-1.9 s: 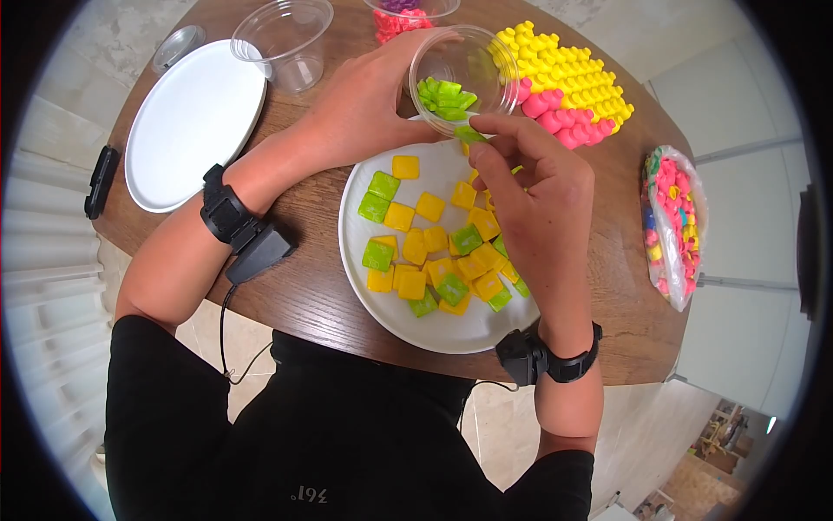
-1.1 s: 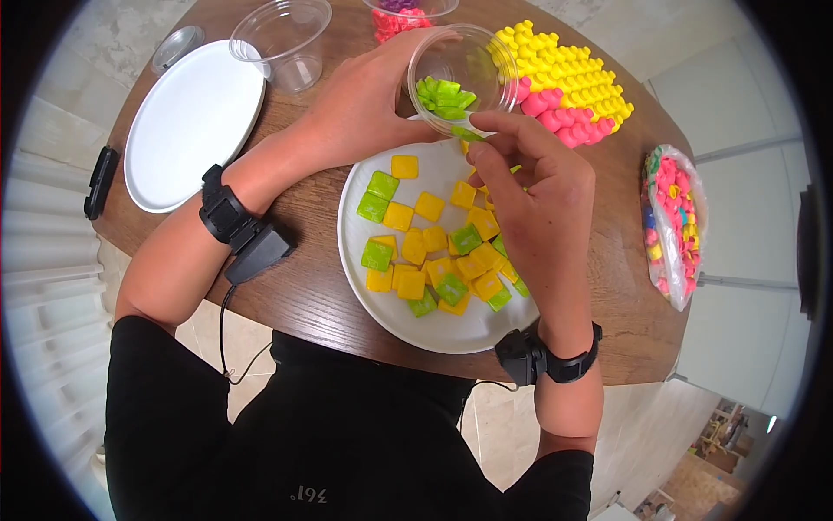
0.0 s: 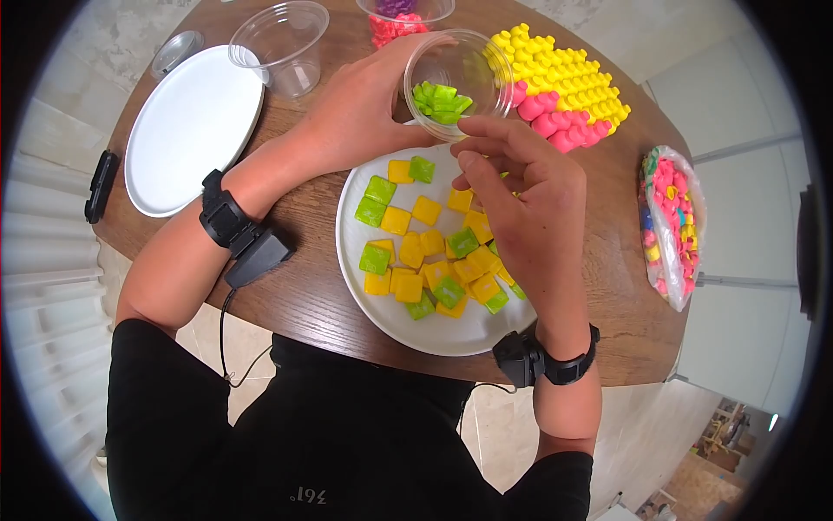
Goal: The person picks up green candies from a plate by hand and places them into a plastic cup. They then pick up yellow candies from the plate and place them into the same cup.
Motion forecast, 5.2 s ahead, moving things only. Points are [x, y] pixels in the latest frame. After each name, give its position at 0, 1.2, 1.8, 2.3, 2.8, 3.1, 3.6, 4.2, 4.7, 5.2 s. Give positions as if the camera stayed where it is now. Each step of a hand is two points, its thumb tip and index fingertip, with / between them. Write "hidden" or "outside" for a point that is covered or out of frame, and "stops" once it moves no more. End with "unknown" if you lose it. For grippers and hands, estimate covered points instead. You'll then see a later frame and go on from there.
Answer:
clear plastic cup of green candies: [457, 85] [455, 83] [456, 83] [448, 63] [449, 81] [451, 81] [454, 81] stops
green square candy: [422, 169] [450, 169] hidden hidden hidden hidden hidden hidden hidden hidden
green square candy: hidden hidden hidden hidden [510, 174] [509, 181] [491, 143] [482, 123] [480, 97] [482, 95]
left hand: [431, 129]/[449, 41] [441, 132]/[447, 37] [435, 135]/[448, 40] [437, 120]/[438, 22] [432, 132]/[439, 36] stops
right hand: [467, 158]/[464, 132] [443, 183]/[442, 168] [500, 135]/[496, 100] [513, 165]/[513, 145] [499, 178]/[506, 167] [488, 188]/[503, 176] [494, 156]/[507, 149] [487, 139]/[490, 125] [478, 144]/[479, 117] [471, 147]/[482, 114]

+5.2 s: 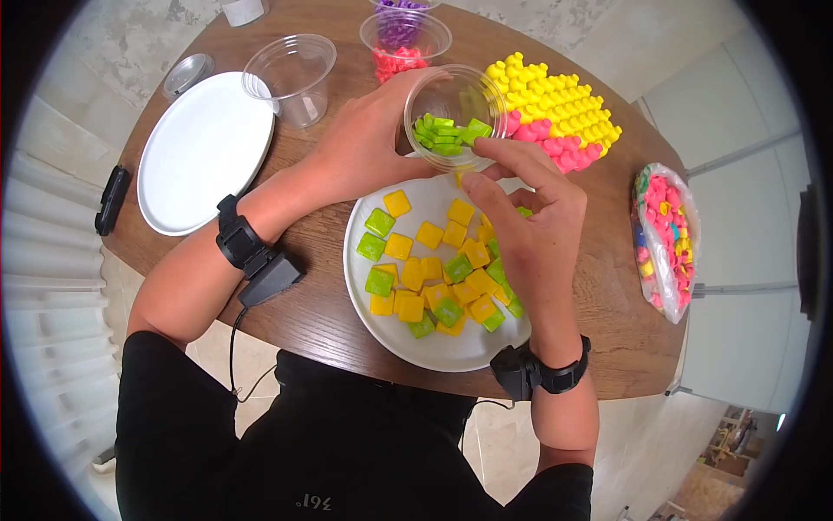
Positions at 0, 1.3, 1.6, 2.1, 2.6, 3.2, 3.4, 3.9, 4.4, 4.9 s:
clear plastic cup of green candies: [454, 119] [453, 118] [454, 119] [453, 118] [454, 118] [454, 118] [454, 118] [454, 119] [451, 115] [437, 94]
green square candy: [476, 130] [460, 135] [461, 135] [459, 135] [460, 136] [459, 135] [460, 136] hidden hidden hidden
green square candy: [483, 196] [483, 196] [483, 196] [483, 196] [487, 199] [501, 182] [502, 178] [461, 135] hidden hidden
left hand: [429, 164]/[442, 71] [429, 163]/[443, 71] [433, 163]/[443, 72] [434, 163]/[442, 71] [441, 167]/[442, 74] [433, 165]/[444, 71] [434, 167]/[443, 73] [436, 166]/[443, 74] [431, 161]/[440, 71] [443, 131]/[427, 69]
right hand: [467, 179]/[477, 147] [459, 185]/[470, 149] [487, 174]/[492, 151] [499, 194]/[506, 181] [487, 209]/[499, 198] [492, 187]/[509, 187] [494, 183]/[510, 185] [487, 166]/[484, 150] [522, 181]/[524, 170] [510, 209]/[518, 194]

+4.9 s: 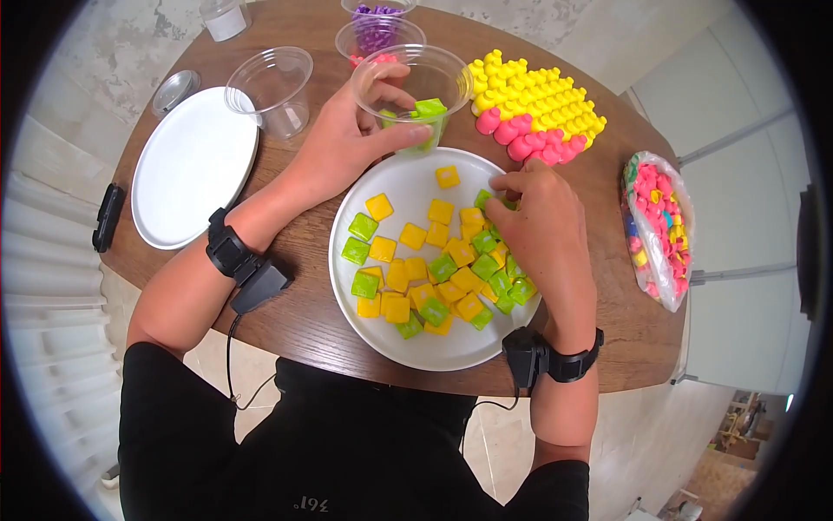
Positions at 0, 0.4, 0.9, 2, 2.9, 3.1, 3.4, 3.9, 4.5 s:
clear plastic cup of green candies: [413, 96] [415, 102] [385, 99] [437, 118] stops
green square candy: [484, 199] [487, 200] [475, 169] [466, 146] stops
left hand: [420, 132]/[402, 72] [409, 150]/[409, 71] [381, 136]/[384, 59] [413, 160]/[417, 73] [423, 171]/[424, 73] [418, 172]/[427, 75] [426, 169]/[426, 78] unknown
right hand: [493, 205]/[501, 191] [490, 207]/[500, 205] [481, 183]/[499, 177] [469, 163]/[477, 153] [463, 172]/[469, 154] [461, 176]/[467, 155] [460, 175]/[466, 154] [460, 172]/[466, 153] [467, 174]/[472, 156]

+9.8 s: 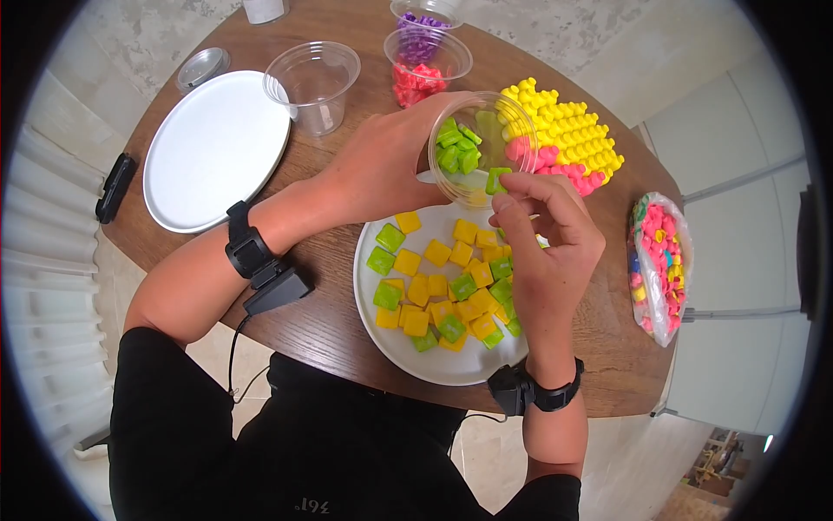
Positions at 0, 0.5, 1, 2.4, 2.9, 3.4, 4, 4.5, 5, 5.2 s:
green square candy: [497, 180] [497, 182] [491, 184] [490, 185] [490, 184] [490, 184] [490, 184] [488, 186] [472, 177] [472, 177]

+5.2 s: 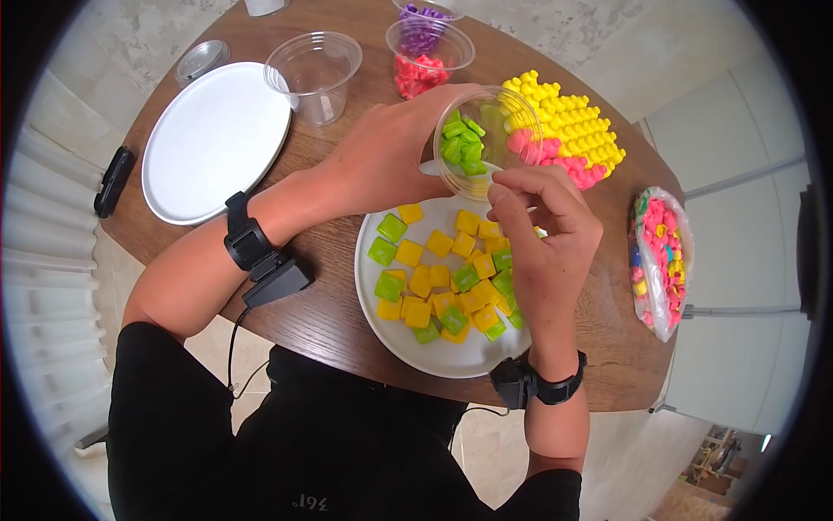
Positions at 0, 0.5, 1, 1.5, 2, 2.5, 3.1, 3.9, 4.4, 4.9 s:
green square candy: [465, 277] [465, 277] [466, 276] [485, 242] [510, 195] [519, 181] [503, 173] [477, 173] stops
right hand: [493, 192]/[497, 181] [504, 208]/[505, 205] [469, 285]/[475, 269] [479, 261]/[487, 251] [527, 198]/[518, 180] [516, 198]/[522, 168] [500, 200]/[515, 156] [504, 198]/[509, 178] [499, 243]/[501, 239] [514, 271]/[513, 251]

